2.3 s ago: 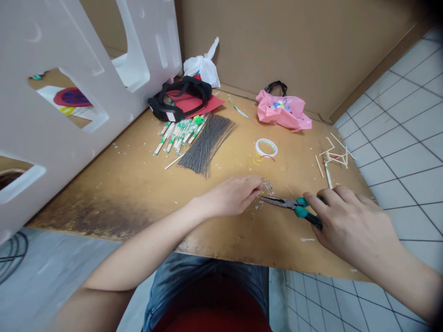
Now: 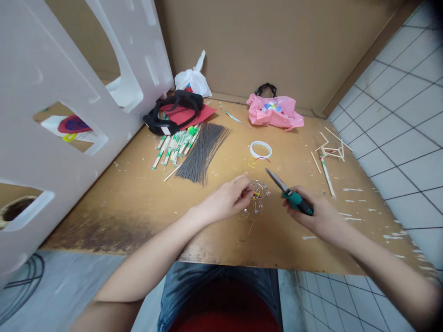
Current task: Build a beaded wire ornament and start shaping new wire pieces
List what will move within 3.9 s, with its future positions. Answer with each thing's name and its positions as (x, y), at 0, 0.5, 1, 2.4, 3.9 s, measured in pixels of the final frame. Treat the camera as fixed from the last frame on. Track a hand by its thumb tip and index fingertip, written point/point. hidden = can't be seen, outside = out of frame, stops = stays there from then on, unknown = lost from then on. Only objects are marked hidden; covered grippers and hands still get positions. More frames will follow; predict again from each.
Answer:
green-handled needle-nose pliers: (291, 196) (278, 179) (276, 177) (280, 196) (294, 184)
beaded wire ornament: (256, 197) (247, 191) hidden (240, 205) (245, 198)
right hand: (293, 212)/(284, 201) (275, 200)/(256, 186) (278, 195)/(257, 187) (294, 200)/(281, 193) (292, 189)/(296, 183)

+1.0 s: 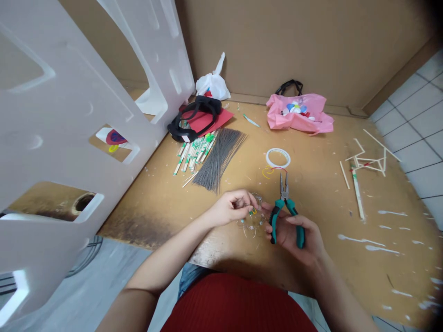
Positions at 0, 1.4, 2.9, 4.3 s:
green-handled needle-nose pliers: (284, 205) (287, 222) (311, 203) (404, 230)
beaded wire ornament: hidden (245, 227) (252, 218) (276, 194)
right hand: (287, 219)/(266, 207) (305, 226)/(291, 215) (308, 206)/(315, 198) (272, 193)/(265, 197)

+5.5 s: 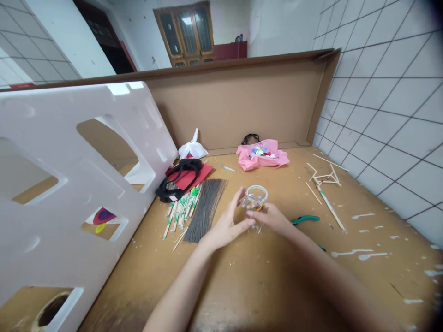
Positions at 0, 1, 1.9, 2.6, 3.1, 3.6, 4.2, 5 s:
beaded wire ornament: (255, 210) (265, 199) (276, 207) (271, 204) (253, 208) (241, 206) (235, 204) (237, 204)
left hand: (252, 222)/(244, 190) (259, 220)/(255, 206) (264, 228)/(264, 210) (255, 219)/(261, 211) (259, 220)/(243, 194) (244, 203)/(251, 199) (234, 197)/(247, 196) (234, 198)/(250, 197)
right hand: (247, 215)/(246, 211) (255, 209)/(253, 196) (268, 198)/(265, 196) (252, 213)/(264, 189) unknown

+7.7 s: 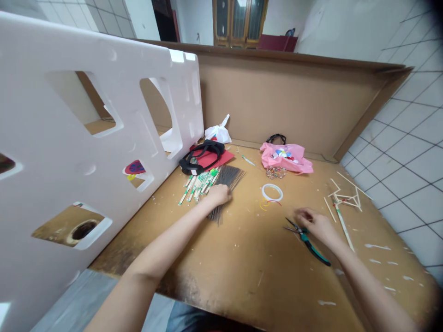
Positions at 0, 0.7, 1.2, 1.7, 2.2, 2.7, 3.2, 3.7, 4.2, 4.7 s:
single thin straight wire: hidden hidden hidden (227, 183) (226, 181) (226, 184) (226, 172) (220, 178) (227, 180) (247, 182)
left hand: (229, 197)/(226, 196) (225, 201)/(224, 203) (225, 195)/(226, 194) (224, 191)/(224, 195) (222, 192)/(224, 193) (222, 195)/(223, 194) (220, 191)/(222, 190) (217, 188)/(218, 187) (228, 192)/(228, 190) (252, 197)/(250, 194)
right hand: (298, 216)/(295, 212) (307, 219)/(305, 221) (284, 217)/(282, 217) (260, 218)/(260, 216) (263, 215)/(263, 215) (254, 217)/(257, 216) (257, 213)/(258, 211) (253, 213)/(255, 212) (255, 215)/(255, 213) (253, 218)/(252, 217)

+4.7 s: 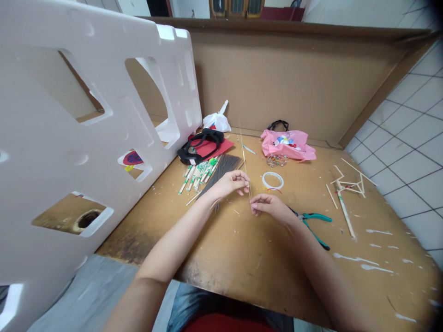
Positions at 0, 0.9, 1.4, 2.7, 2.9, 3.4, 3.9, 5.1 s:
green-handled needle-nose pliers: (305, 219) (305, 219) (305, 219) (307, 221) (314, 217) (298, 218) (279, 215) (270, 215)
single thin straight wire: (246, 170) (248, 192) (249, 196) (241, 190) (248, 193) (256, 186) (262, 194) (268, 192)
left hand: (251, 185)/(249, 182) (249, 198)/(250, 199) (249, 200)/(250, 199) (245, 198)/(243, 198) (245, 202)/(245, 203) (255, 211)/(253, 207) (259, 218)/(257, 214) (256, 222)/(259, 220)
right hand: (252, 206)/(251, 204) (250, 206)/(246, 206) (247, 205)/(244, 206) (314, 233)/(312, 218) (318, 227)/(313, 221) (303, 229)/(294, 224) (286, 225)/(278, 226) (281, 225)/(272, 225)

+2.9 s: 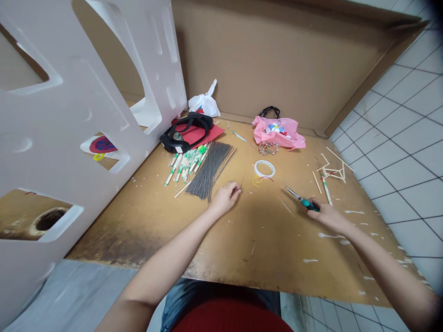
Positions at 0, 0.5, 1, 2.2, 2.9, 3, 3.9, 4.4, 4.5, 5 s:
green-handled needle-nose pliers: (305, 203) (293, 205) (275, 204) (267, 204) (267, 203) (266, 204) (265, 203) (266, 203) (266, 204) (264, 215)
single thin straight wire: (242, 182) (251, 175) (257, 183) (263, 180) (262, 183) (263, 183) (267, 182) (271, 180) (271, 180) (268, 177)
left hand: (239, 192)/(239, 193) (251, 201)/(248, 197) (255, 207)/(252, 203) (252, 211)/(254, 209) (251, 211)/(255, 208) (250, 212)/(254, 209) (247, 211)/(253, 210) (247, 212)/(252, 211) (248, 214)/(252, 213) (250, 196)/(245, 195)
right hand: (308, 211)/(303, 206) (296, 215)/(286, 210) (281, 213)/(273, 213) (277, 213)/(267, 213) (273, 212)/(267, 211) (273, 213)/(266, 211) (272, 213)/(268, 212) (273, 214)/(270, 212) (273, 213)/(270, 211) (274, 224)/(272, 221)

